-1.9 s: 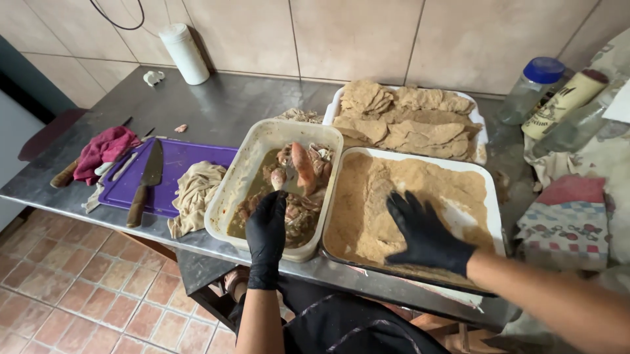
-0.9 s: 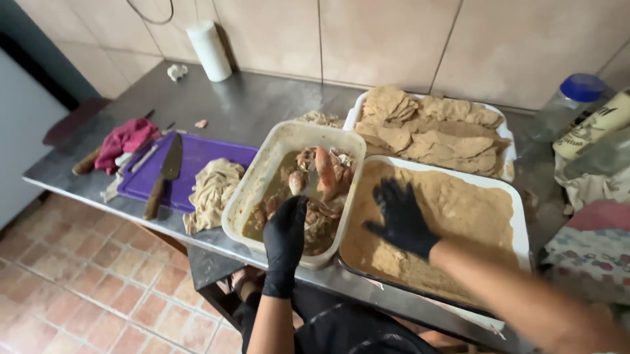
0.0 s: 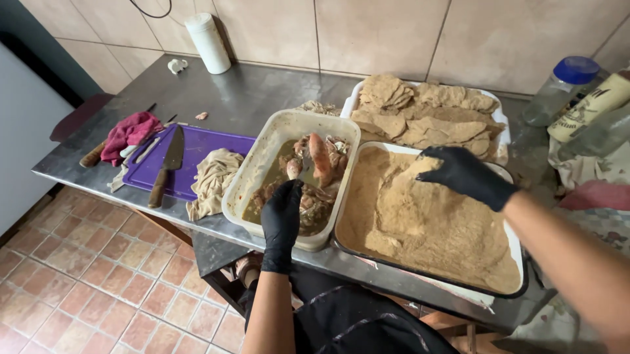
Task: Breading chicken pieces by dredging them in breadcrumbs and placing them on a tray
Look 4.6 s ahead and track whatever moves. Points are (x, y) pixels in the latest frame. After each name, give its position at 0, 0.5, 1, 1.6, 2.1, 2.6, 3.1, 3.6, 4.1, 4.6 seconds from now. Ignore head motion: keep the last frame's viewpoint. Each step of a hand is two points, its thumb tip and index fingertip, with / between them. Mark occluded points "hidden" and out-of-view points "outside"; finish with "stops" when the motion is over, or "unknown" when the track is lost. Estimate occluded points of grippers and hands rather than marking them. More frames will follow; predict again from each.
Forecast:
metal fork: (302, 180) (302, 180) (303, 178) (303, 180) (304, 179) (303, 177) (304, 166) (300, 163) (317, 147) (396, 170)
breaded chicken cutlet: (406, 197) (423, 203) (423, 203) (422, 210) (432, 209) (447, 179) (381, 85) (388, 118) (443, 130) (443, 130)
long thin chicken fillet: (320, 159) (319, 159) (320, 158) (319, 159) (320, 160) (320, 157) (321, 150) (317, 148) (338, 132) (411, 165)
left hand: (302, 184)/(295, 179) (301, 185)/(295, 180) (303, 182)/(296, 178) (301, 186)/(294, 180) (301, 184)/(295, 180) (302, 183)/(296, 178) (299, 182)/(300, 176) (296, 180)/(296, 174) (311, 163)/(308, 156) (383, 182)/(389, 178)
right hand: (418, 183)/(421, 158) (362, 246)/(357, 213) (419, 185)/(413, 171) (400, 208)/(402, 183) (412, 197)/(417, 185) (449, 165)/(458, 154) (388, 74)/(395, 76) (396, 116)/(399, 114) (386, 248)/(379, 210) (450, 179)/(453, 177)

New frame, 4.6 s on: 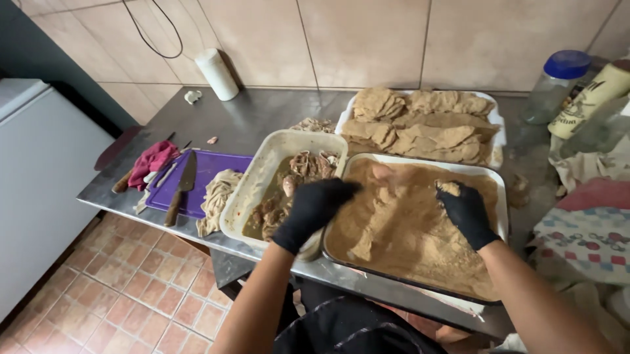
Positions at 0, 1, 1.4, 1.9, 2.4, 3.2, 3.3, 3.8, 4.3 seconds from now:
metal fork: (360, 184) (407, 227) (352, 205) (296, 183) stops
long thin chicken fillet: (382, 177) (411, 215) (409, 221) stops
left hand: (348, 196)/(354, 192) (387, 255)/(398, 234) (344, 225)/(348, 216) (292, 196)/(293, 187) stops
right hand: (434, 187)/(440, 184) (448, 184)/(448, 186) (405, 192)/(406, 171) (412, 189)/(411, 168) (405, 249)/(400, 206) (430, 216)/(417, 205) (437, 219)/(425, 208) (440, 219)/(434, 213) (411, 164)/(414, 158)

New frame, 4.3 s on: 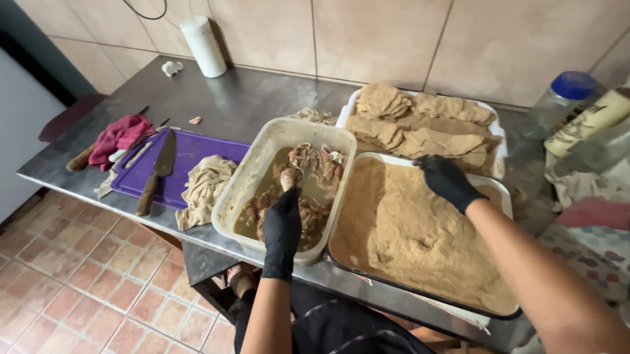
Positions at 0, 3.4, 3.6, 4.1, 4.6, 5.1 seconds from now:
metal fork: (302, 177) (299, 169) (295, 172) (292, 179) stops
long thin chicken fillet: (423, 226) hidden hidden (421, 223) (409, 228) (402, 225)
folded pink chicken piece: hidden (323, 154) (316, 156) (305, 160) stops
left hand: (296, 193)/(297, 184) (286, 177)/(294, 175) (290, 180)/(289, 179) (289, 189)/(283, 185) stops
right hand: (420, 167)/(422, 161) (471, 250)/(477, 226) (480, 259)/(475, 253) (397, 218)/(399, 186) (383, 220)/(379, 195) (382, 212)/(390, 203)

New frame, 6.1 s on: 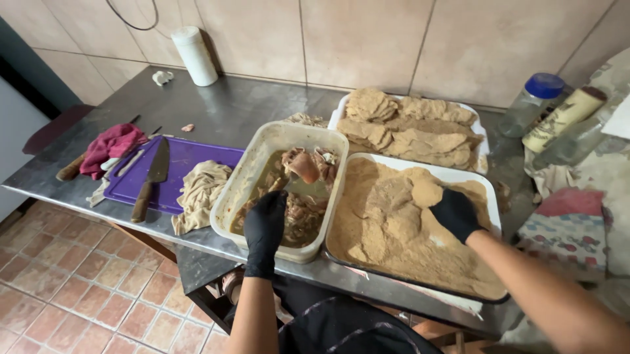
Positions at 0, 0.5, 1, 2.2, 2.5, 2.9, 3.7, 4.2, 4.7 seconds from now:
long thin chicken fillet: (394, 205) (396, 213) (396, 210) (406, 217) (415, 216) (415, 216) (420, 216) (442, 194) (406, 207)
right hand: (420, 208)/(432, 191) (379, 197)/(381, 178) (363, 220)/(362, 195) (413, 232)/(403, 214) (346, 262)/(335, 232) (401, 210)/(395, 192) (409, 192)/(422, 183) (424, 183)/(434, 166) (415, 255)/(434, 211)

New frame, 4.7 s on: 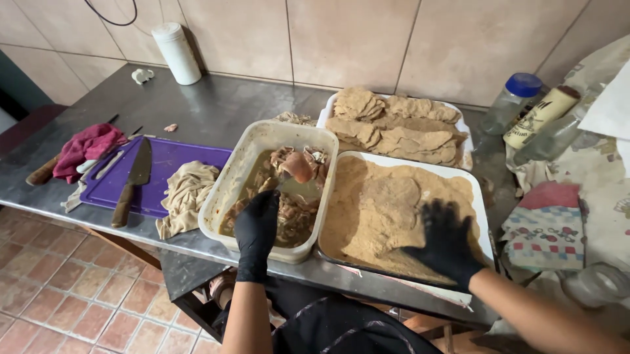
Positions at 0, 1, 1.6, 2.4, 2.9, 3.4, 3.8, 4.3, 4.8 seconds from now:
long thin chicken fillet: (396, 202) (392, 205) (399, 210) (392, 178) (384, 210) (384, 210) (387, 204) (385, 207) (392, 204)
right hand: (406, 249)/(423, 205) (364, 202)/(358, 188) (383, 185)/(386, 173) (379, 178)/(379, 161) (412, 202)/(426, 184) (392, 208)/(394, 201) (358, 199)/(365, 177) (330, 231)/(336, 193) (368, 184)/(383, 177)

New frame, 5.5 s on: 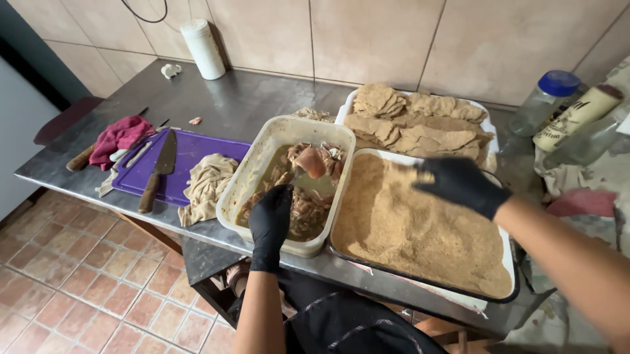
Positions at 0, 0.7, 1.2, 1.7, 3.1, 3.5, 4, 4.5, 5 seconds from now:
long thin chicken fillet: (406, 187) (417, 196) (423, 213) (417, 213) (408, 206) (408, 206) (400, 209) (405, 203) (413, 212)
right hand: (407, 190)/(410, 171) (364, 239)/(362, 217) (403, 200)/(411, 178) (398, 202)/(403, 181) (441, 223)/(454, 207) (397, 183)/(397, 170) (357, 207)/(369, 178) (354, 225)/(355, 195) (386, 211)/(384, 186)

